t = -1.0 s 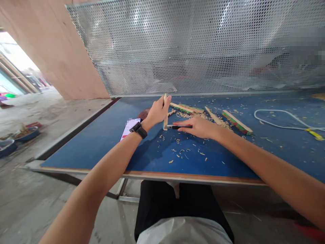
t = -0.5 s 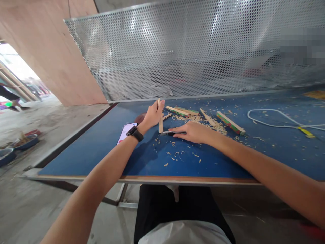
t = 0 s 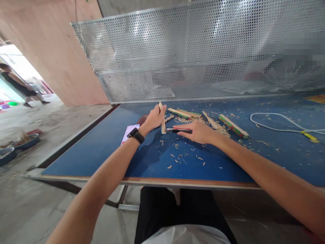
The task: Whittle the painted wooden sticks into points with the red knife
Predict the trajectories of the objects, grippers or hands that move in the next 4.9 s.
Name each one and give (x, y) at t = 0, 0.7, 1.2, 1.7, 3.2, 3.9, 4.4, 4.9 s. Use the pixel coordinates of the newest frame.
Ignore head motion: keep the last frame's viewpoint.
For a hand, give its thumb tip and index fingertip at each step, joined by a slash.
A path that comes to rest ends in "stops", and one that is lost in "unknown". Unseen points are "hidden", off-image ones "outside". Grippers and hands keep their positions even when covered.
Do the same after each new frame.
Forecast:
green-painted wooden stick: (162, 119) (164, 125) (164, 126) (165, 128) (166, 120) stops
left hand: (166, 106)/(163, 113) (165, 109)/(167, 118) unknown
right hand: (179, 134)/(171, 129) (180, 130)/(174, 124) (178, 129)/(173, 120) (178, 132)/(173, 126) (176, 137)/(170, 133) (176, 137)/(171, 133) (178, 131)/(172, 126) (177, 132)/(171, 127)

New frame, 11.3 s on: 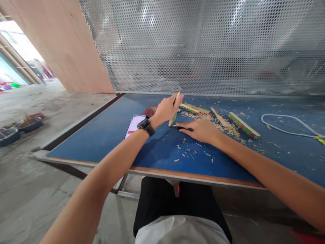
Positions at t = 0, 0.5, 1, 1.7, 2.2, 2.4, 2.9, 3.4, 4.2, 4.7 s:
green-painted wooden stick: (174, 112) (175, 111) (175, 112) (174, 111) (173, 112) (172, 112) (171, 117) (171, 122) stops
red utility knife: (184, 128) (185, 123) (185, 123) (186, 122) (185, 128) (185, 122) (186, 123) (186, 123) (185, 124) (187, 126)
right hand: (181, 130)/(177, 125) (182, 124)/(178, 119) (184, 125)/(178, 120) (184, 123)/(179, 118) (182, 130)/(177, 125) (184, 124)/(178, 118) (184, 125)/(178, 120) (184, 126)/(178, 120) (184, 126)/(179, 122) (185, 128)/(180, 123)

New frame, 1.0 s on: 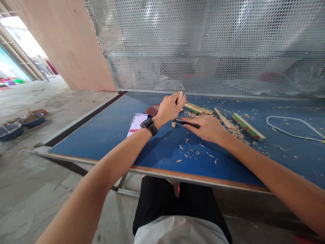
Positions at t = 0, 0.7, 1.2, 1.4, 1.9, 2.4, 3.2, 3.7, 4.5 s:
green-painted wooden stick: (177, 111) (177, 110) (176, 111) (175, 111) (174, 117) (173, 122) (173, 122) (174, 124) hidden

